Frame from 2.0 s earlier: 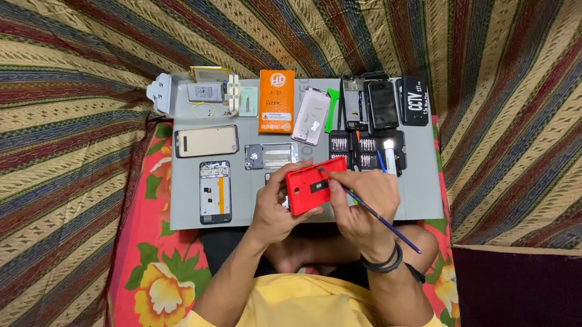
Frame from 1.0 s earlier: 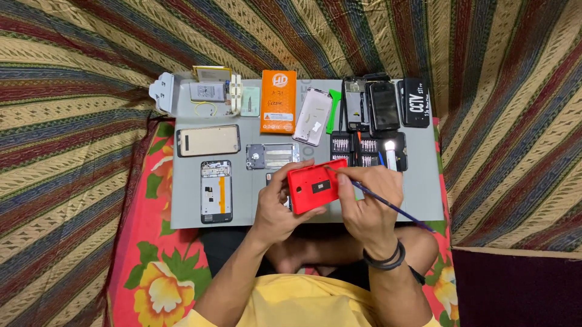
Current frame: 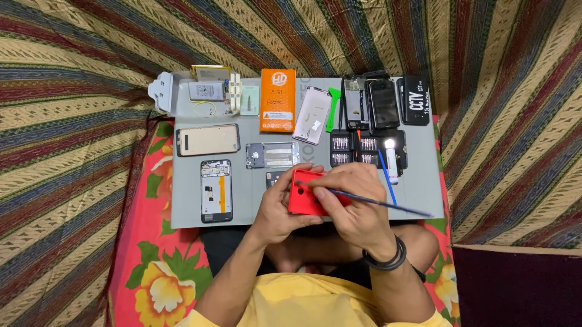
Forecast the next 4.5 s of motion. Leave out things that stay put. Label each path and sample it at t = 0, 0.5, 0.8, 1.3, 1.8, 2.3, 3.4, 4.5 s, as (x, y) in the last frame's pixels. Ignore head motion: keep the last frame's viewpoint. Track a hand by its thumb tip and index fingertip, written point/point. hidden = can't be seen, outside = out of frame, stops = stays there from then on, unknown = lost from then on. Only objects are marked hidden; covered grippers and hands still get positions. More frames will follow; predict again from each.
thin dark blue paintbrush: (364, 199) (365, 205) (360, 205) (365, 215) (368, 209) (361, 206) (364, 202) (343, 222)
left hand: (321, 223)/(309, 164) (321, 225)/(309, 166) (321, 225)/(310, 167) (325, 221)/(309, 166) (323, 219)/(306, 165) (321, 213)/(303, 162) (320, 210)/(303, 163) (315, 210)/(299, 165)
right hand: (317, 185)/(311, 185) (320, 182)/(313, 180) (318, 180)/(311, 180) (320, 184)/(314, 180) (325, 181)/(321, 183) (321, 185)/(318, 184) (319, 190)/(315, 193) (301, 201)/(297, 200)

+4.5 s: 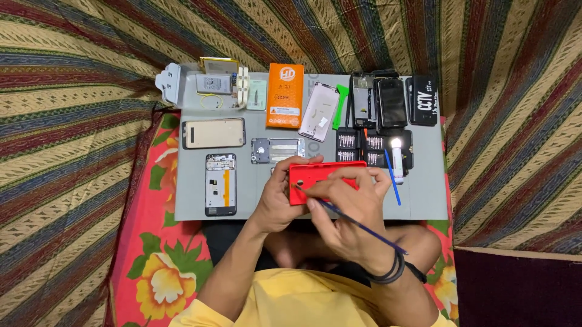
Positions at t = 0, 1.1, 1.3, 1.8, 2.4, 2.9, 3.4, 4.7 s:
red phone back cover: (326, 183) (321, 175) (319, 173) (314, 168) stops
thin dark blue paintbrush: (350, 219) (363, 211) (360, 201) (352, 194) (370, 181) (365, 189) (358, 197) (357, 190)
left hand: (321, 206)/(306, 160) (318, 194)/(309, 161) (316, 191)/(306, 158) (311, 189)/(301, 152) (310, 186)/(296, 149) (311, 186)/(292, 148) (311, 188)/(293, 149) (313, 188)/(298, 149)
right hand: (308, 197)/(304, 195) (316, 203)/(314, 207) (323, 192)/(318, 195) (313, 193)/(309, 197) (328, 180)/(325, 181) (327, 177)/(323, 176) (314, 182)/(310, 183) (320, 173)/(317, 174)

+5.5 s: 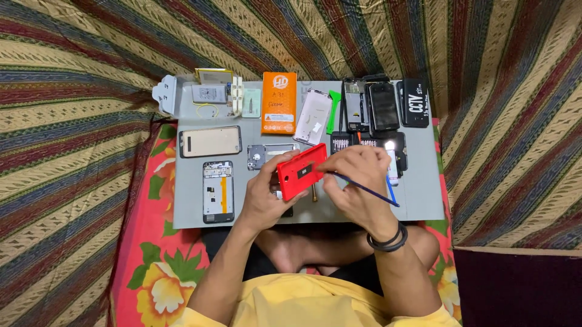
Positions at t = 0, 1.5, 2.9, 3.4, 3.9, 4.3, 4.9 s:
red phone back cover: (304, 172) (304, 172) (309, 177) (311, 182) stops
thin dark blue paintbrush: (356, 184) (380, 173) (355, 180) (364, 181) (344, 193) (352, 187) (358, 183)
left hand: (308, 192)/(290, 155) (308, 192)/(290, 155) (313, 199)/(293, 156) (317, 203)/(287, 154) stops
right hand: (324, 170)/(317, 172) (335, 169)/(334, 172) (314, 173)/(315, 174) (321, 168)/(321, 170) (305, 173)/(305, 172) (315, 169)/(315, 171) (319, 168)/(317, 168)

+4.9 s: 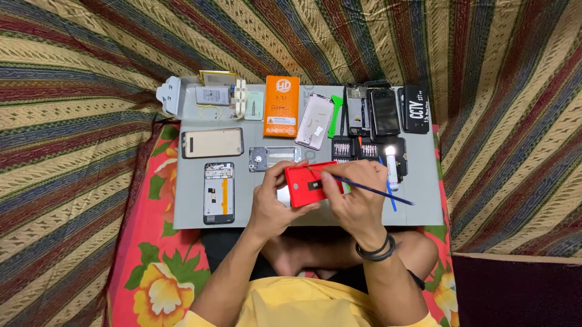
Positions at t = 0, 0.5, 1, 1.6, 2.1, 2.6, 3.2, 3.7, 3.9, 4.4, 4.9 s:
thin dark blue paintbrush: (360, 186) (372, 190) (358, 194) (359, 196) (358, 198) (357, 200) (356, 200) (368, 189) (395, 186) (393, 183) (377, 182)
right hand: (321, 171)/(319, 171) (331, 171)/(329, 174) (320, 172)/(318, 173) (321, 173)/(319, 173) (319, 176)/(316, 175) (317, 179)/(315, 179) (313, 183)/(310, 183) (327, 173)/(327, 175) (354, 168)/(352, 171) (351, 167)/(352, 173) (338, 163)/(342, 169)

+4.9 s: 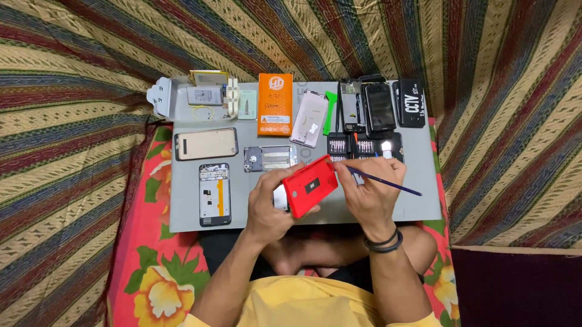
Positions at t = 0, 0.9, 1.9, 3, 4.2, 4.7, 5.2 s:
thin dark blue paintbrush: (373, 178) (376, 175) (381, 172) (376, 174) (367, 192) (379, 183) (385, 190)
right hand: (333, 160)/(338, 166) (338, 159)/(339, 165) (342, 164)/(341, 175) (337, 170)/(333, 178) (321, 180)/(319, 183) (336, 176)/(333, 182) (335, 179)/(332, 184)

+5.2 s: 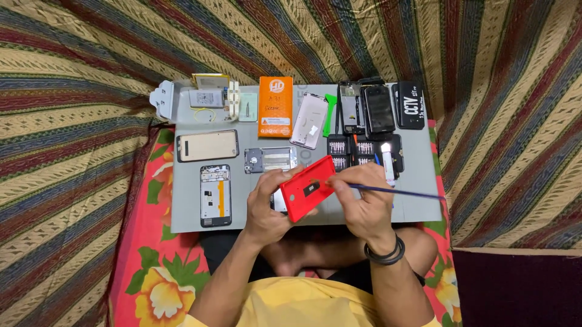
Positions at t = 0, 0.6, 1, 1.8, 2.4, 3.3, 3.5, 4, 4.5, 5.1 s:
thin dark blue paintbrush: (384, 190) (372, 174) (385, 177) (376, 187) (381, 175) (386, 171) (385, 173) (382, 176) (380, 179) (369, 178)
left hand: (317, 210)/(288, 173) (319, 211)/(297, 180) (318, 210)/(294, 179) (317, 207)/(291, 176) (315, 206)/(289, 176) (317, 206)/(292, 178) (315, 205)/(291, 177) (316, 205)/(289, 177) (314, 206)/(289, 178) (314, 203)/(293, 182)
right hand: (334, 179)/(330, 184) (326, 171)/(328, 179) (334, 170)/(334, 178) (337, 165)/(335, 171) (339, 165)/(337, 176) (342, 158)/(341, 170) (344, 163)/(342, 173) (343, 166)/(341, 178) (341, 166)/(338, 174) (330, 163)/(331, 170)

